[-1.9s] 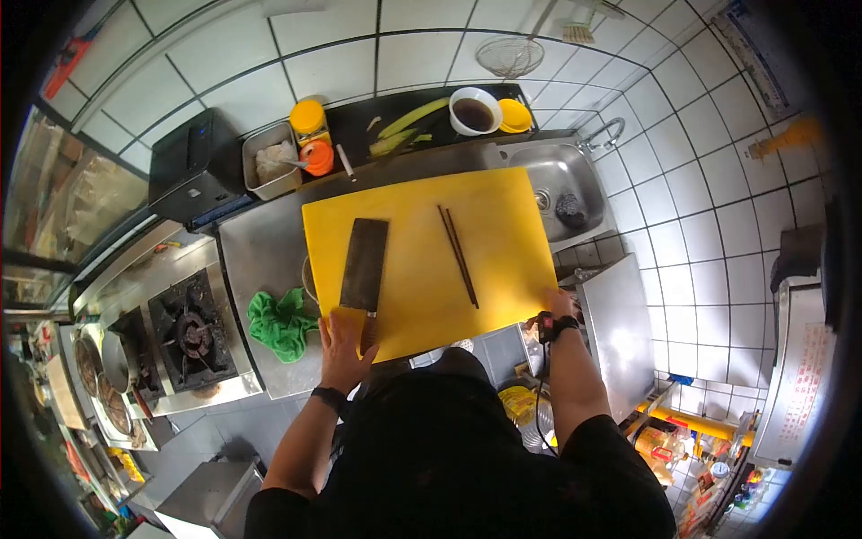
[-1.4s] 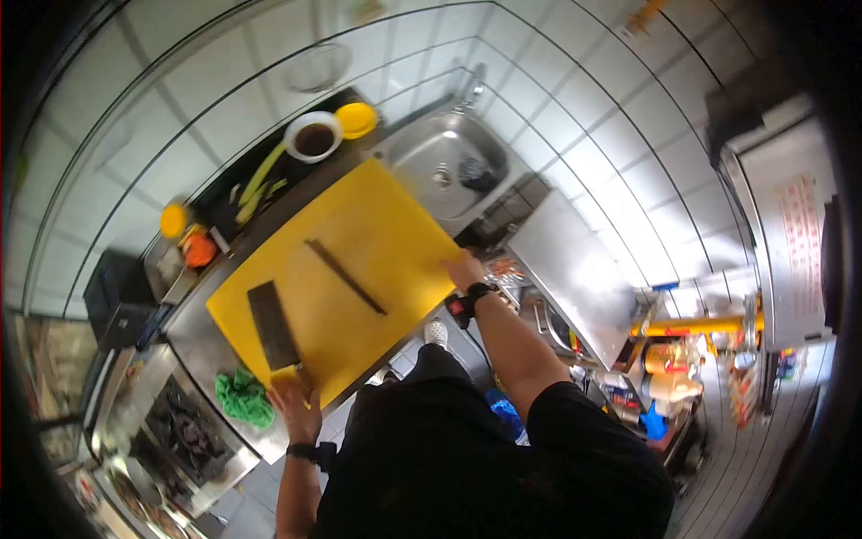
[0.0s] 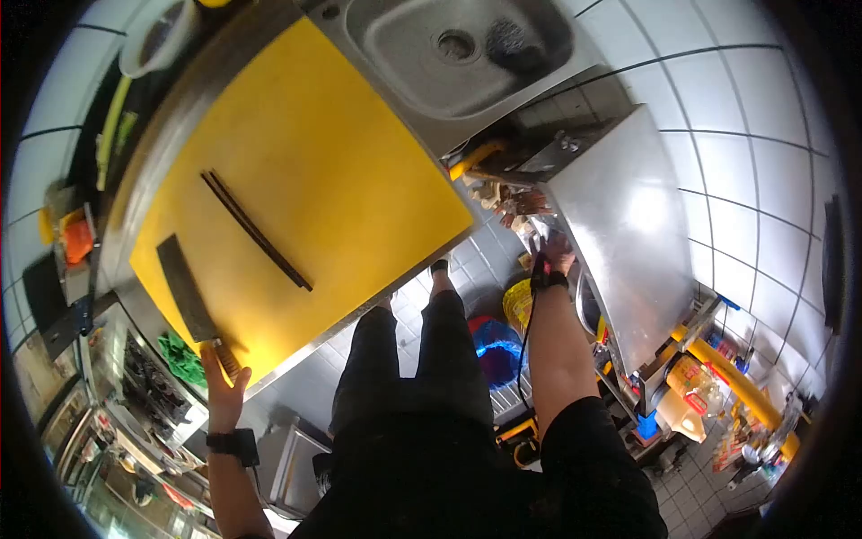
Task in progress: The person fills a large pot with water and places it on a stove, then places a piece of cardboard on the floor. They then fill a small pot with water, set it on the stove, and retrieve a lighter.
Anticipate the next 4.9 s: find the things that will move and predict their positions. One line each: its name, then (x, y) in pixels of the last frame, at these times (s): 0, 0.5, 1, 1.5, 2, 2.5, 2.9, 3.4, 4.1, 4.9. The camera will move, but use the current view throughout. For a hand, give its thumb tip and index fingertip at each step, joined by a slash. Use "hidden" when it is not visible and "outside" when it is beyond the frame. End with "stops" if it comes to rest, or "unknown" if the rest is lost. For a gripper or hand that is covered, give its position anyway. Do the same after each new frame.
large steel stockpot: (574, 293) (574, 293) (574, 293) (574, 293) (574, 293) (555, 304) (545, 307) (538, 305) (525, 311) (468, 296)
wide steel basin: hidden hidden hidden (580, 304) (573, 309) (558, 308) (555, 314) (556, 320) (544, 329) (548, 323)
red-handled metal strainer: hidden hidden hidden (599, 327) (599, 327) (568, 298) (565, 303) (564, 304) (552, 317) (548, 314)
yellow-handled skimmer: hidden hidden hidden hidden (584, 327) (546, 319) (530, 326) (524, 323) (485, 317) (494, 301)
left hand: (245, 372)/(208, 346) (245, 373)/(207, 345) (237, 371)/(208, 345) (436, 399)/(435, 384) (557, 307)/(543, 284) (533, 310)/(534, 300) (524, 319)/(521, 301) (513, 319)/(513, 302) (487, 328)/(491, 305) (415, 327)/(417, 302)
right hand: (534, 236)/(547, 232) (543, 231)/(544, 219) (552, 277)/(541, 263) (594, 353)/(590, 347) (601, 327)/(598, 327) (557, 353)/(556, 352) (581, 355)/(576, 357) (580, 354)/(581, 357) (561, 381)/(562, 377) (546, 377)/(547, 369)

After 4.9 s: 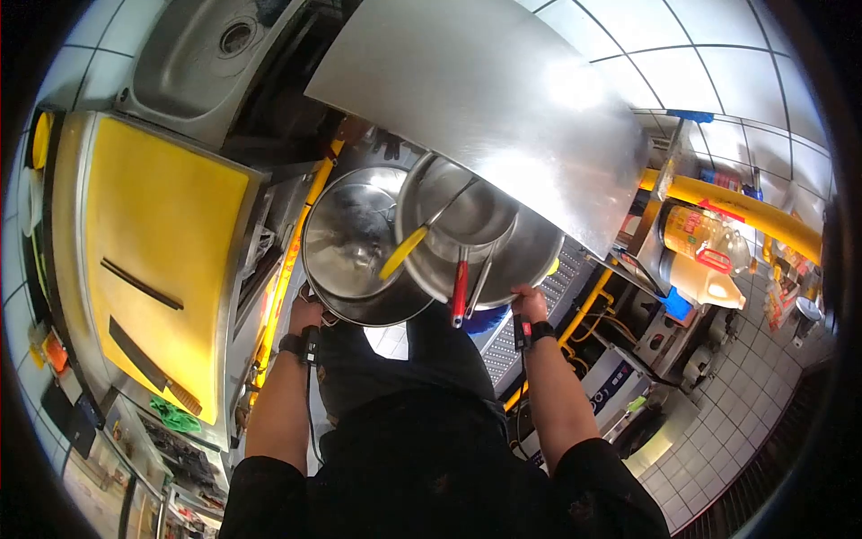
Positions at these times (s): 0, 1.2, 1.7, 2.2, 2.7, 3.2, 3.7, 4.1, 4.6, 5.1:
large steel stockpot: (366, 247) (369, 281) (370, 315) (223, 313) hidden hidden outside (541, 47) (519, 63) (519, 63)
wide steel basin: (480, 236) (496, 204) stops
red-handled metal strainer: (469, 226) (481, 188) stops
left hand: (325, 302)/(319, 276) (315, 356)/(310, 329) (289, 404)/(287, 379) (226, 376)/(233, 357) (95, 132)/(90, 118) unknown
right hand: (513, 296)/(511, 287) (467, 289)/(462, 284) (494, 372)/(496, 349) unknown

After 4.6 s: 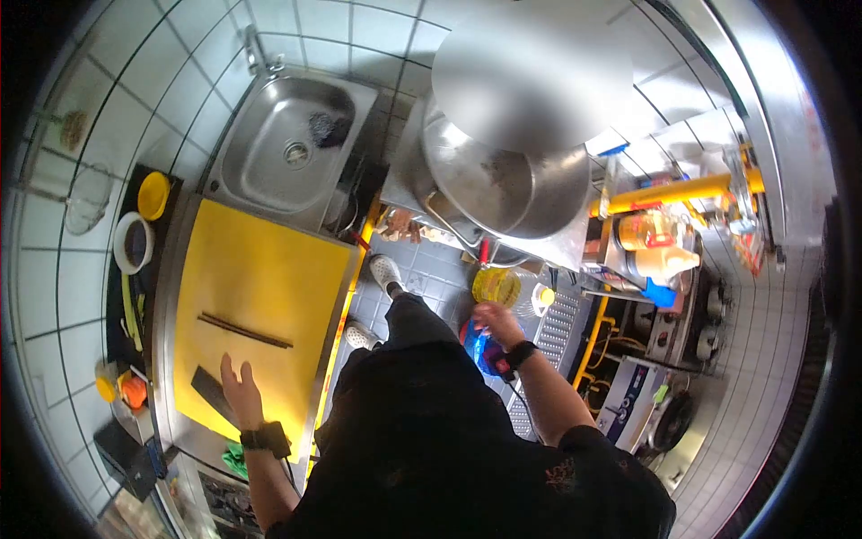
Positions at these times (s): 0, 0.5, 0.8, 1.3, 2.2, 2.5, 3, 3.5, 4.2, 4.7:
red-handled metal strainer: (486, 248) (486, 248) (486, 248) (475, 230) (481, 242) (481, 241) (482, 241) (482, 241) (497, 252) (497, 265)
left hand: (245, 364)/(228, 353) (283, 369)/(264, 352) (357, 384)/(352, 369) (406, 400)/(400, 391) (413, 389)/(404, 379) (423, 373)/(414, 362) (423, 383)/(411, 371) (424, 384)/(412, 372) (411, 387)/(400, 372) (380, 389)/(370, 373)
right hand: (484, 308)/(481, 312) (483, 293)/(478, 295) (489, 267)/(494, 265) (480, 247)/(488, 237) (498, 264)/(504, 254) (504, 255)/(499, 262) (502, 260)/(510, 255) (512, 264)/(521, 261) (508, 260)/(508, 262) (506, 280)/(507, 283)

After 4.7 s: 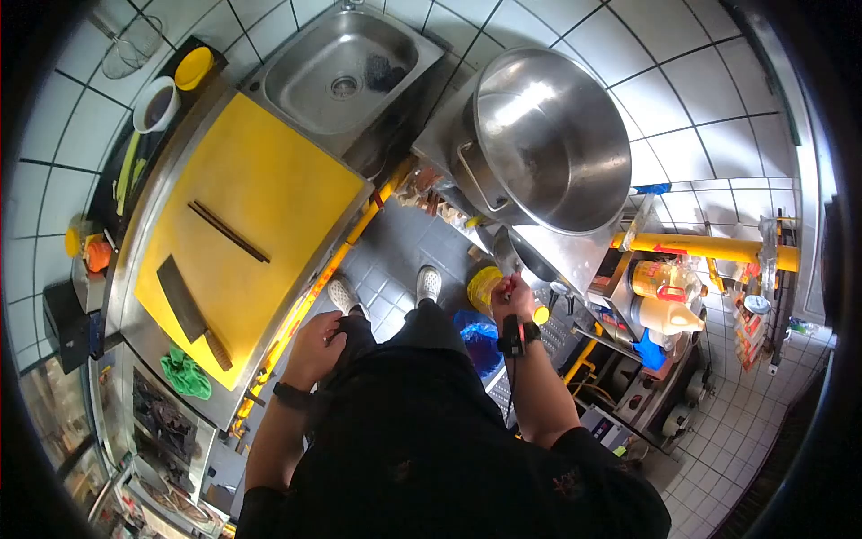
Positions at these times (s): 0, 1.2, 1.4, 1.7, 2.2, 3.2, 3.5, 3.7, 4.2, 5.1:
large steel stockpot: (541, 141) (541, 141) (541, 141) (541, 141) (541, 141) (378, 56) (372, 51) stops
red-handled metal strainer: (506, 256) (327, 66) (326, 72) (318, 64) (269, 74) stops
left hand: (343, 335)/(339, 315) (239, 310)/(216, 294) (256, 314)/(230, 301) (259, 295)/(235, 281) (240, 296)/(223, 279) (247, 302)/(225, 275) (246, 295)/(224, 270) (246, 291)/(223, 269) (243, 290)/(219, 267) (166, 439)/(153, 442)
right hand: (512, 272)/(511, 276) (290, 73)/(284, 86) (277, 66)/(268, 74) (254, 64)/(250, 70) (598, 148)/(641, 148) (436, 63)/(433, 65) (443, 29)/(474, 12) outside outside (437, 6)/outside

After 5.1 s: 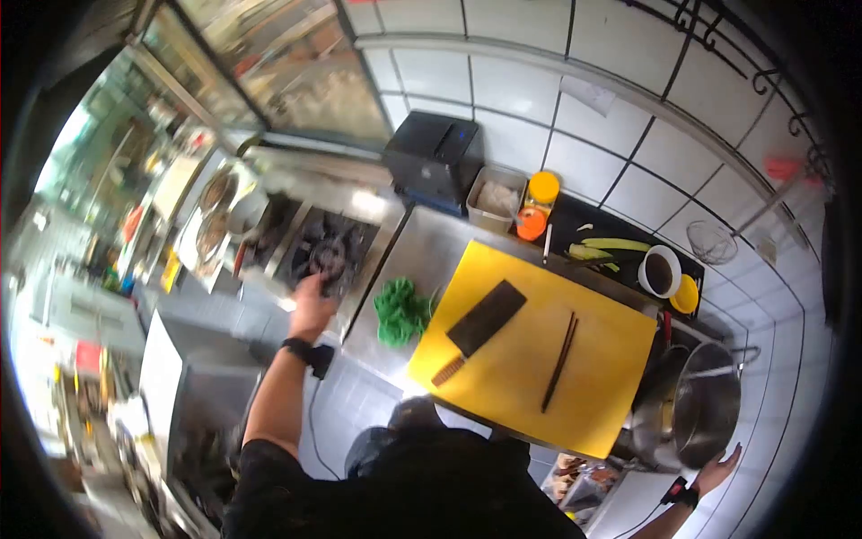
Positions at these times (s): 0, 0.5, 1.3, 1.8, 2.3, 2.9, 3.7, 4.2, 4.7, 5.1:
small saucepan with wooden handle: (246, 216) (245, 213) (317, 320) hidden hidden hidden hidden hidden hidden hidden
left hand: (331, 301)/(319, 278) (255, 260)/(245, 242) (296, 357)/(300, 353) (461, 452)/(474, 439) unknown
right hand: (723, 452)/(737, 444) outside outside outside unknown

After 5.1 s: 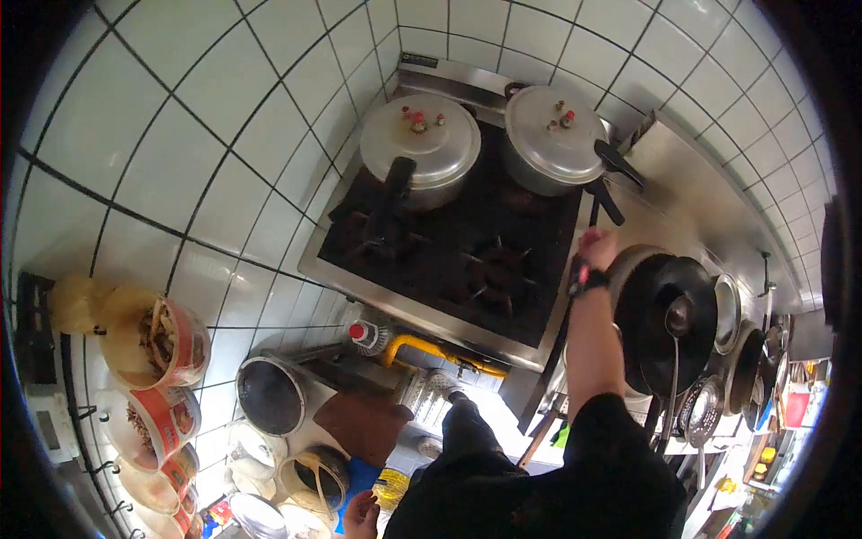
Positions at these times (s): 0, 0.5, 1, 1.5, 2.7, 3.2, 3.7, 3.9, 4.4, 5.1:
pressure cooker with black handles: (419, 150) (419, 150) (429, 107) (439, 96) (426, 93) hidden hidden hidden hidden hidden
left hand: (375, 506)/(371, 496) (378, 517)/(370, 506) (375, 516)/(367, 505) (374, 516)/(366, 505) (378, 530)/(369, 519) outside outside outside outside outside
right hand: (589, 229)/(591, 233) (377, 226)/(389, 224) (436, 165)/(437, 170) (504, 136)/(492, 145) (464, 143)/(455, 147) (422, 235)/(402, 237) outside outside outside outside

